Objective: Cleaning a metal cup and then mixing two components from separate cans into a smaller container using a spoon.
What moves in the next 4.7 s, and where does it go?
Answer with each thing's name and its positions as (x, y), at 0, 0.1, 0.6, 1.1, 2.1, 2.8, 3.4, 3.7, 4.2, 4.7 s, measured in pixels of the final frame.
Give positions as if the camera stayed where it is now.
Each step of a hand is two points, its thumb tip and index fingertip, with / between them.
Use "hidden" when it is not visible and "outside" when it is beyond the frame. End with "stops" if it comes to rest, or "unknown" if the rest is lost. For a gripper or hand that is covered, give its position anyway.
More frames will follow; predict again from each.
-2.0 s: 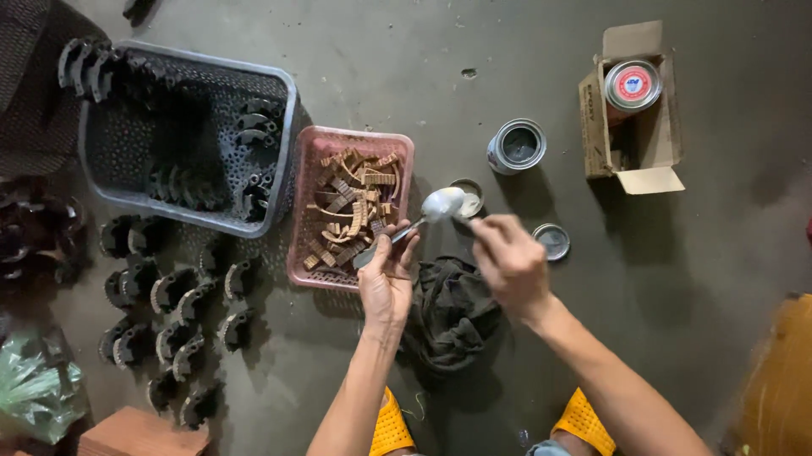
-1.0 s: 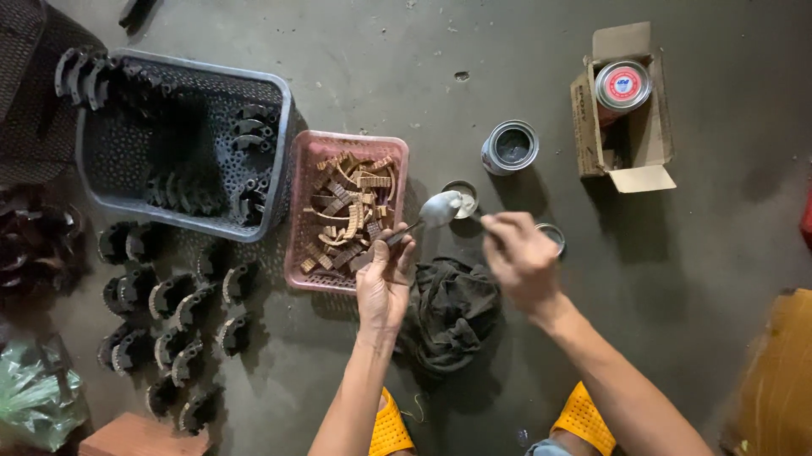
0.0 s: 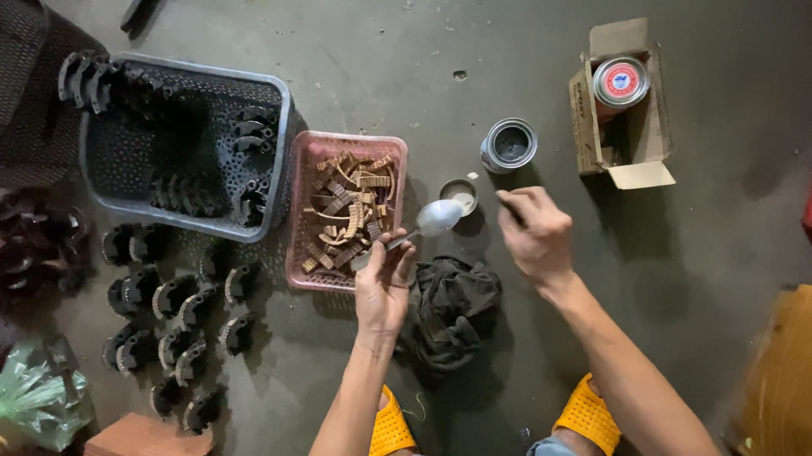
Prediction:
metal spoon: (409, 237) (407, 231) (414, 228) (395, 190) (414, 186) (412, 184) (429, 194) (421, 186) (411, 200) (409, 193)
thin flat mixing stick: (499, 196) (505, 196) (515, 206) (512, 207) (498, 210) (510, 226) (461, 228) (466, 221) (473, 210) (503, 261)
left hand: (375, 244)/(389, 235) (376, 245)/(387, 234) (397, 251)/(409, 238) (373, 157)/(385, 165) (389, 147)/(404, 156) (392, 150)/(408, 160) (428, 158)/(430, 177) (418, 153)/(419, 171) (384, 159)/(402, 169) (379, 159)/(397, 163)
right hand: (497, 210)/(498, 198) (508, 205)/(508, 192) (517, 214)/(517, 201) (517, 222)/(510, 194) (501, 219)/(498, 205) (514, 239)/(511, 222) (499, 235)/(486, 223) (505, 259)/(488, 245) (492, 218)/(484, 205) (514, 282)/(502, 269)

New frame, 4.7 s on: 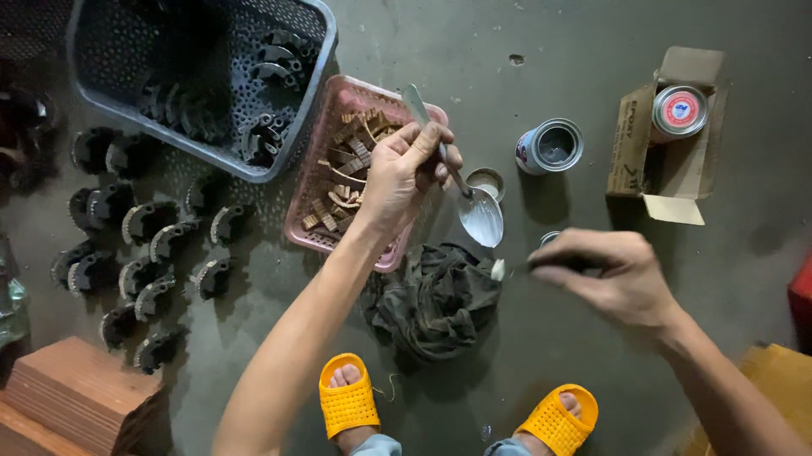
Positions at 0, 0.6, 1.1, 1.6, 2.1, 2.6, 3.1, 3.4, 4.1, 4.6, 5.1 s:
metal spoon: (452, 172) (451, 166) (409, 164) (392, 180) (415, 161) (473, 180) (556, 169) (658, 180) (497, 247) (465, 282) (468, 300)
thin flat mixing stick: (533, 266) (516, 255) (520, 242) (518, 214) (518, 210) stops
dark gray rag: (435, 301) (435, 301) (435, 301) (435, 301) (435, 301) (435, 301) (435, 301) (435, 301) (448, 291) (444, 273) (444, 278)
left hand: (431, 128)/(447, 137) (421, 127)/(436, 138) (373, 136)/(391, 141) (363, 152)/(378, 158) (414, 143)/(425, 149) (461, 182)/(464, 167) (543, 176)/(553, 154) (567, 241)/(587, 212) (420, 248)/(430, 244) (437, 262)/(447, 252) (435, 271)/(439, 260)
right hand: (539, 290)/(530, 274) (532, 253)/(531, 242) (523, 257)/(518, 245) (531, 221)/(527, 211) (525, 207)/(516, 193) (525, 242)/(527, 231) (563, 231)/(553, 227) (639, 192)/(613, 178) (495, 261)/(495, 254) (463, 289)/(460, 286) (480, 321)/(481, 322)

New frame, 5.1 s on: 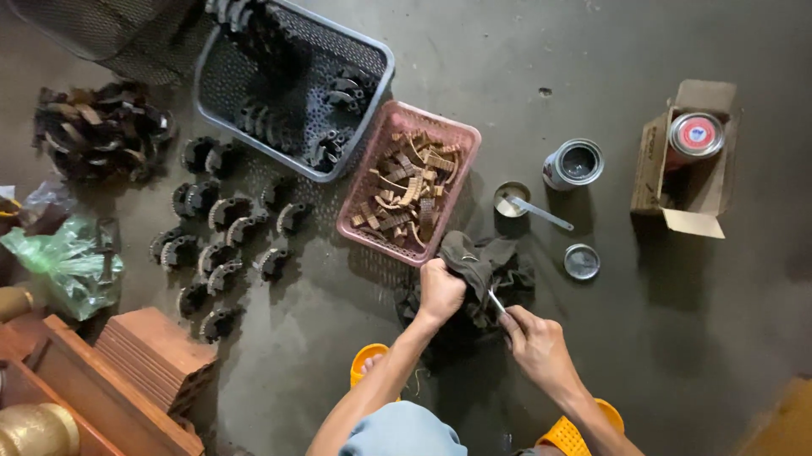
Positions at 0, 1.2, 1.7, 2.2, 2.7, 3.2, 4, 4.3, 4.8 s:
metal spoon: (494, 299) (507, 303) (505, 314) (538, 311) (500, 290) (496, 283) (534, 272) (518, 295) (491, 306)
dark gray rag: (472, 279) (479, 287) (479, 290) (467, 280) (473, 271) (477, 290) (475, 298) (486, 284) (486, 279)
left hand: (464, 270)/(468, 261) (478, 299)/(487, 283) (470, 309)/(485, 298) (454, 256)/(462, 242) (493, 269)/(497, 253) (466, 244)/(485, 244) (439, 292)/(444, 299) (463, 285)/(462, 272) (469, 278)/(471, 276)
right hand: (503, 318)/(505, 321) (508, 313)/(500, 314) (511, 329)/(515, 328) (548, 337)/(547, 335) (498, 303)/(498, 293) (506, 304)/(508, 291) (527, 290)/(541, 294) (526, 307)/(523, 297) (498, 324)/(501, 322)

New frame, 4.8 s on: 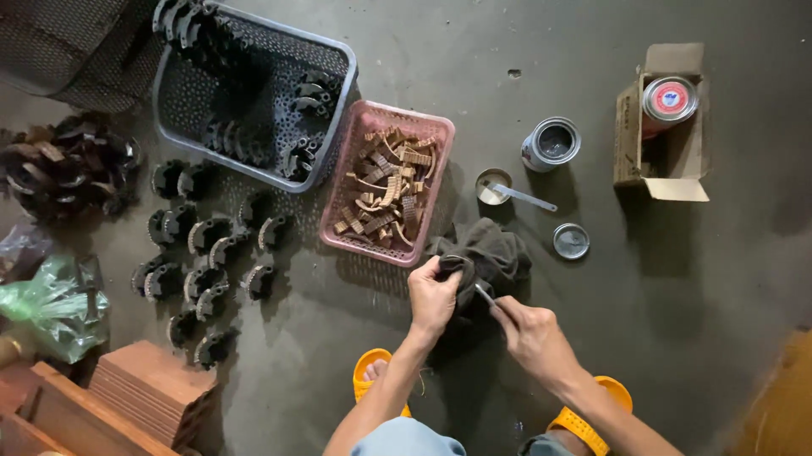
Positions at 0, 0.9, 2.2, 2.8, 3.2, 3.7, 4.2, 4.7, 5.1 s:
metal spoon: (485, 295) (489, 277) (541, 312) (541, 274) (493, 271) (491, 271) (531, 289) (696, 341) (680, 288)
dark gray rag: (477, 269) (474, 266) (476, 268) (472, 277) (472, 265) (476, 269) (478, 269) (467, 284) (467, 284)
left hand: (460, 270)/(461, 267) (466, 264)/(474, 263) (471, 295)/(473, 294) (457, 264)/(457, 260) (481, 246)/(472, 242) (446, 245)/(464, 247) (460, 276)/(447, 283) (485, 192)/(512, 148) (529, 160)/(549, 114)
right hand: (494, 312)/(497, 310) (500, 291)/(498, 288) (572, 344)/(553, 319) (547, 293)/(546, 284) (499, 296)/(499, 279) (502, 285)/(499, 275) (546, 306)/(544, 292) (686, 353)/(671, 328) (682, 292)/(674, 269)

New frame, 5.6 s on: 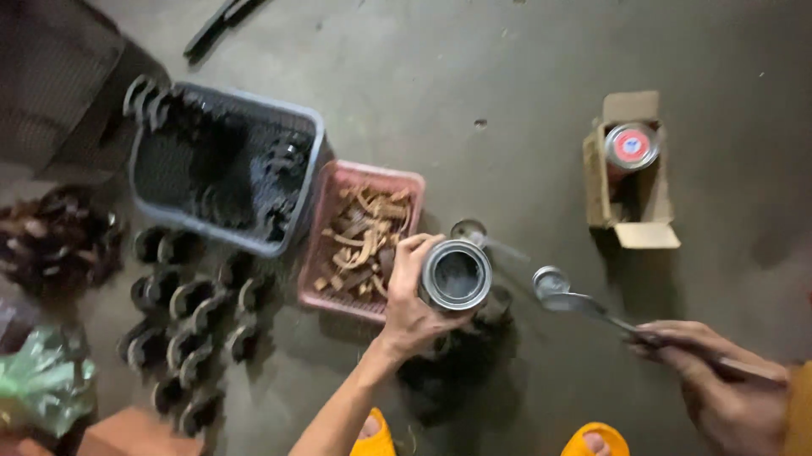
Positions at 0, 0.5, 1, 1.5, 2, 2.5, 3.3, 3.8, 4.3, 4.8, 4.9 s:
metal spoon: (647, 336) (493, 404) (512, 405) (500, 377) (509, 341) (518, 321) (592, 217) (591, 190) (516, 192) (457, 216) (458, 219)
open can of gray epoxy: (455, 276) (447, 326) (455, 334) (465, 348) (468, 355) (460, 344) (486, 221) (473, 158) (462, 152) stops
left hand: (475, 300)/(437, 237) (471, 357)/(437, 289) (466, 366)/(441, 294) (472, 384)/(455, 308) (476, 387)/(459, 317) (472, 373)/(445, 308) (501, 247)/(472, 182) (479, 177)/(459, 131) (504, 218)/(507, 185) (476, 222)/(470, 214) (475, 222)/(467, 217)
right hand: (666, 345)/(649, 328) outside/(493, 406) (523, 440)/(506, 401) (507, 394)/(495, 378) (514, 335)/(506, 337) (547, 301)/(531, 308) (643, 197)/(617, 208) (641, 172)/(618, 181) (518, 189)/(521, 186) (506, 240)/(519, 220) (501, 258)/(514, 235)

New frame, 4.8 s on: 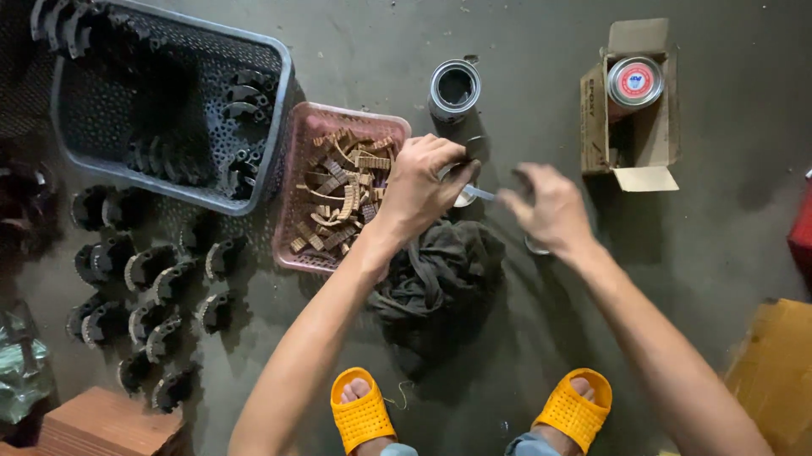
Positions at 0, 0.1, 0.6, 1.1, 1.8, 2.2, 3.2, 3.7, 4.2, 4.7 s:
metal spoon: (454, 162) (455, 166) (451, 166) (450, 166) (462, 182) (461, 181) (450, 181) stops
left hand: (475, 168)/(468, 160) (474, 168)/(465, 163) (470, 169)/(466, 160) (465, 170)/(463, 161) (475, 182)/(473, 174) (471, 182)/(466, 179) (457, 184)/(457, 175) stops
right hand: (504, 189)/(517, 167) (496, 210)/(509, 185) (480, 220)/(476, 204) (487, 212)/(488, 205) (505, 219)/(501, 202) (493, 223)/(481, 199) (483, 220)/(474, 202) (487, 214)/(477, 195) (488, 219)/(479, 201) (492, 215)/(484, 195)

